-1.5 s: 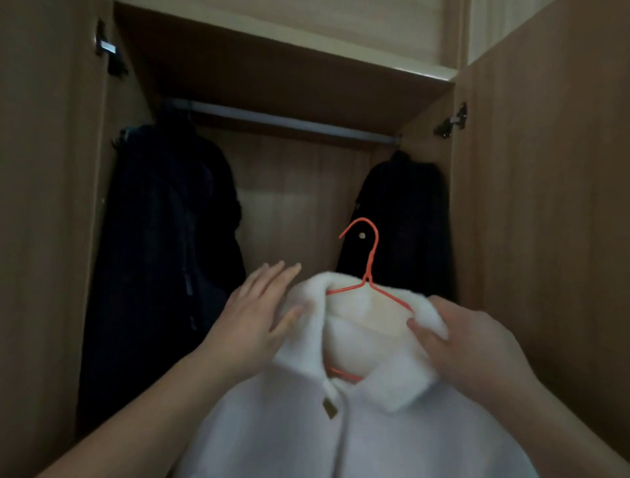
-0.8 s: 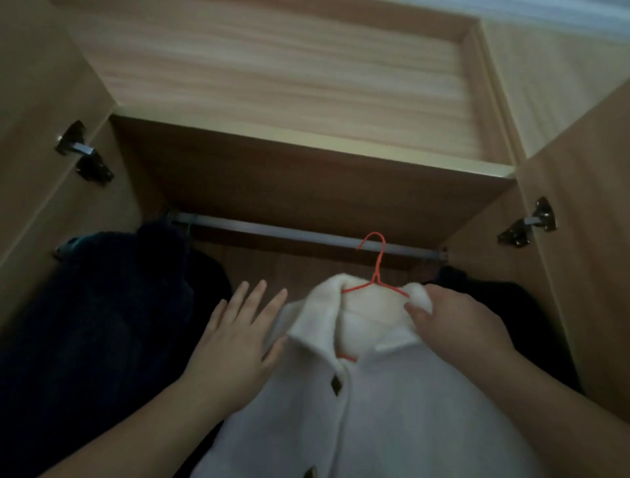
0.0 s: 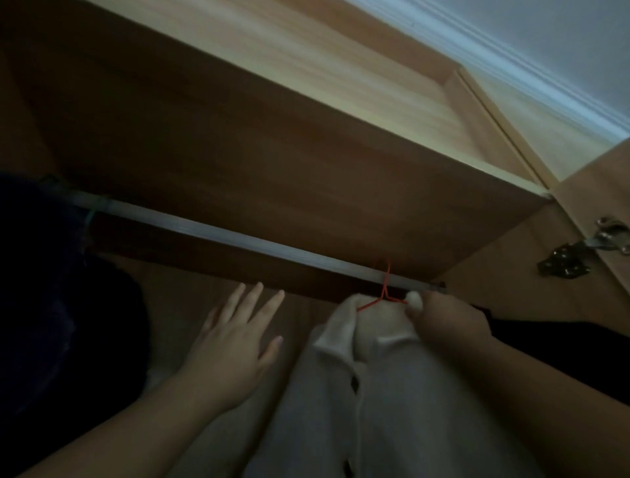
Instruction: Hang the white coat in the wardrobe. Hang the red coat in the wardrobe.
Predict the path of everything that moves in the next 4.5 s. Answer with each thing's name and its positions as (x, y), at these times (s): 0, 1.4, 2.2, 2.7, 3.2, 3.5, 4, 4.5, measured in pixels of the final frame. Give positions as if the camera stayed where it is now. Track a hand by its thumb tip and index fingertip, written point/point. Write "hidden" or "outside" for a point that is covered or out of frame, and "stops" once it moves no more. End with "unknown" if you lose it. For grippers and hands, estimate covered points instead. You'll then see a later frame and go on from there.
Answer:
white coat on orange hanger: (384, 414) outside stops

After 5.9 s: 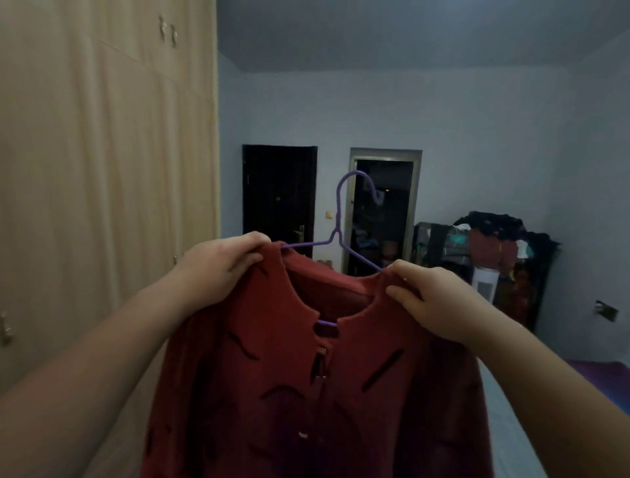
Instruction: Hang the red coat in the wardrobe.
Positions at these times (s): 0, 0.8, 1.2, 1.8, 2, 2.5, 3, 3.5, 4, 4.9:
red patterned coat on purple hanger: (320, 389) outside outside hidden hidden hidden outside outside outside outside
left hand: (261, 253)/(275, 244) outside unknown
right hand: (386, 287)/(386, 281) (107, 291)/(107, 293) unknown

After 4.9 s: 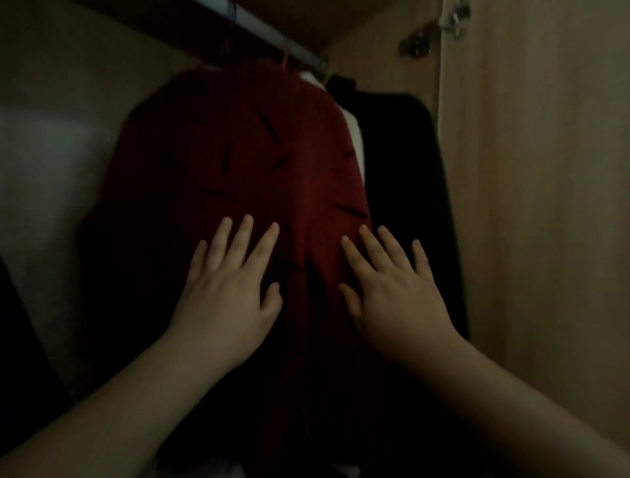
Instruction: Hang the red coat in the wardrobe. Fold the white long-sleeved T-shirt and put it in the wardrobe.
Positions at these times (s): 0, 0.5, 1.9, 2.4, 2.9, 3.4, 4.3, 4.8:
left hand: (281, 278)/(272, 214) outside unknown
right hand: (338, 282)/(345, 231) outside unknown

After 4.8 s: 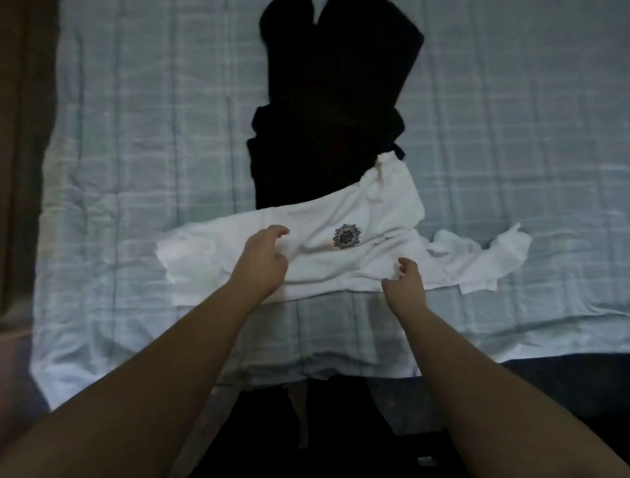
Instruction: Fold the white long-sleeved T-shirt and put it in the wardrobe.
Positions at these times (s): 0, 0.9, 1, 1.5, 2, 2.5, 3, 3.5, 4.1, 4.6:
white long-sleeved T-shirt with mandala print: (340, 246) (374, 242) (369, 240) (346, 253) (254, 229) hidden hidden hidden hidden hidden
left hand: (275, 257)/(285, 231) (414, 265)/(408, 262) (401, 263)/(405, 260) (357, 281)/(363, 272) (186, 221)/(205, 206) unknown
right hand: (386, 283)/(399, 262) (423, 287)/(418, 277) (422, 294)/(414, 297) (390, 237)/(381, 245) (351, 125)/(346, 136) unknown

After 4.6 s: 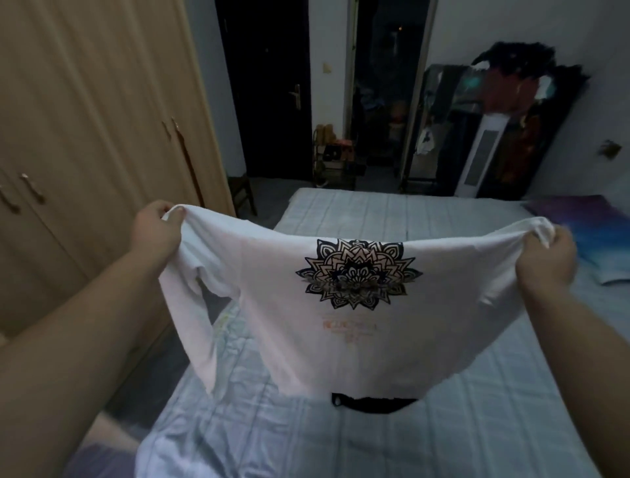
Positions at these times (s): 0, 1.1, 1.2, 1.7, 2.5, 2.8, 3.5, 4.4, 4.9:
white long-sleeved T-shirt with mandala print: (354, 306) (375, 326) (373, 333) (370, 345) (372, 342) (370, 345) (360, 357) (397, 339) (388, 336)
left hand: (180, 206)/(182, 214) (279, 268)/(277, 268) (285, 279)/(284, 273) (334, 292)/(336, 286) (347, 275)/(345, 277) (351, 288)/(349, 279) (418, 351)/(428, 341) (488, 344)/(492, 344) (461, 332)/(461, 333)
right hand: (534, 234)/(535, 235) (474, 293)/(479, 294) (464, 308)/(474, 304) (413, 307)/(413, 300) (401, 284)/(401, 283) (413, 300)/(414, 288) (464, 384)/(477, 376) (584, 371)/(583, 366) (591, 384)/(588, 378)

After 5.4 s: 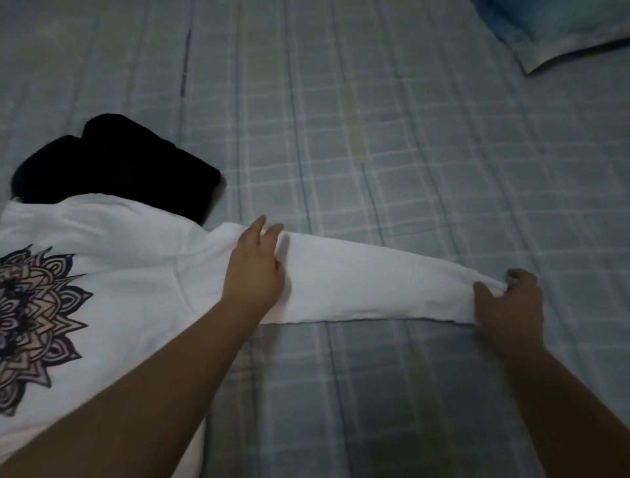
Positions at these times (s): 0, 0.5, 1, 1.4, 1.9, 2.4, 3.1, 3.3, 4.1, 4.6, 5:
white long-sleeved T-shirt with mandala print: (54, 365) (26, 386) outside outside outside (3, 400) (35, 382) (65, 383) (55, 387) outside outside
left hand: (269, 260)/(275, 227) (284, 327)/(287, 299) (285, 367)/(283, 364) outside outside outside outside outside outside outside outside
right hand: (478, 285)/(505, 275) (514, 368)/(514, 355) (596, 400)/(572, 374) unknown

